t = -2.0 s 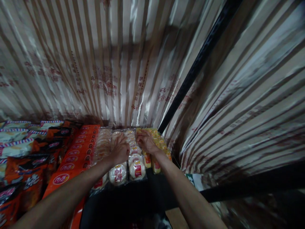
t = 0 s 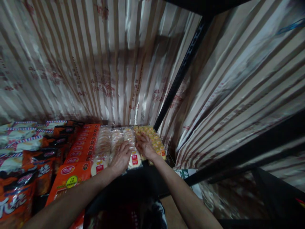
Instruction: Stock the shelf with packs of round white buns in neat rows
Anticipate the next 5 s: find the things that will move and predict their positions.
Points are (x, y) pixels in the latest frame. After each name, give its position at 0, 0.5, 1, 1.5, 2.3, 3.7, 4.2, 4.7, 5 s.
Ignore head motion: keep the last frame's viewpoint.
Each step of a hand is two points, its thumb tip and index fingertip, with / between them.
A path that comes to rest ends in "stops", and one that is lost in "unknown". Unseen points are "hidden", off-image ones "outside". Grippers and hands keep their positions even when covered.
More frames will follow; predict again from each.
left hand: (129, 155)/(132, 153) (132, 172)/(137, 162) (130, 181)/(135, 170) (114, 180)/(117, 166) (107, 167)/(105, 155) (107, 168)/(106, 157) (109, 169)/(108, 156) (110, 171)/(108, 158) (110, 171)/(108, 158)
right hand: (137, 147)/(136, 148) (138, 157)/(132, 151) (135, 168)/(131, 158) (132, 170)/(128, 160) (95, 137)/(97, 131) stops

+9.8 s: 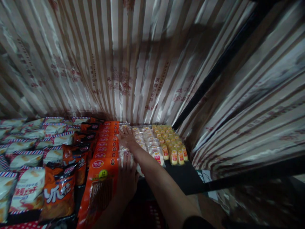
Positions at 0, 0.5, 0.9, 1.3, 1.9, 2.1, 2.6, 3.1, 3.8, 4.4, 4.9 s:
left hand: (139, 172)/(137, 160) (137, 171)/(137, 158) (140, 173)/(137, 160) (139, 173)/(137, 160) (139, 174)/(137, 158) (139, 174)/(137, 159) (138, 175)/(137, 159) (137, 174)/(137, 159) (144, 179)/(146, 165) (148, 183)/(147, 169) (147, 182)/(150, 169)
right hand: (117, 135)/(119, 130) (117, 130)/(120, 126) (118, 131)/(120, 125) (119, 131)/(120, 125) (129, 138)/(129, 132) (136, 149)/(134, 141) (143, 169)/(140, 158) (142, 172)/(139, 159) (147, 173)/(145, 160) (146, 159)/(143, 148) (135, 145)/(136, 137)

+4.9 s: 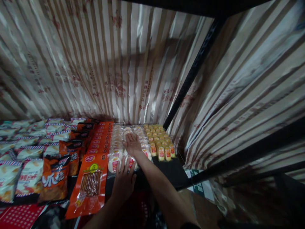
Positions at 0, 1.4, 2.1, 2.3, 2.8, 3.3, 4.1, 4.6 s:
right hand: (124, 141)/(126, 135) (117, 133)/(119, 128) (131, 133)/(133, 128) (132, 132)/(134, 128) (122, 134)/(124, 129) (111, 133)/(114, 127) (110, 130)/(113, 125) (121, 143)/(120, 136)

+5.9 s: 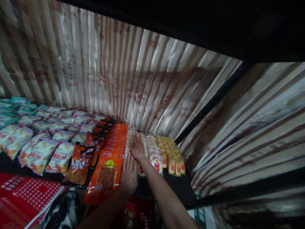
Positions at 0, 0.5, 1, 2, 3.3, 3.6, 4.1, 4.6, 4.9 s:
left hand: (135, 170)/(137, 160) (134, 165)/(135, 157) (135, 166)/(134, 157) (135, 166)/(136, 157) (147, 149)/(145, 142) (154, 161)/(155, 154) (154, 164)/(155, 156) (157, 177)/(160, 169) (157, 186)/(159, 176)

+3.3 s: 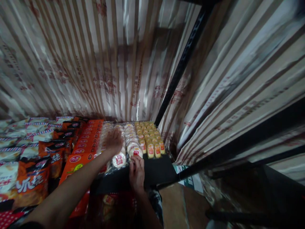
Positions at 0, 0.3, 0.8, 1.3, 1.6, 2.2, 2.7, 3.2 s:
left hand: (122, 139)/(121, 132) (129, 150)/(130, 142) (130, 154)/(130, 144) (133, 165)/(137, 156) (133, 175)/(136, 164) (123, 197)/(124, 183) (112, 187)/(111, 172) (110, 185)/(110, 172)
right hand: (133, 162)/(132, 157) (139, 162)/(141, 154) (138, 161)/(139, 152) (138, 163)/(136, 155) (138, 168)/(135, 159) (125, 187)/(121, 177) (122, 176)/(119, 165) (122, 177)/(119, 165)

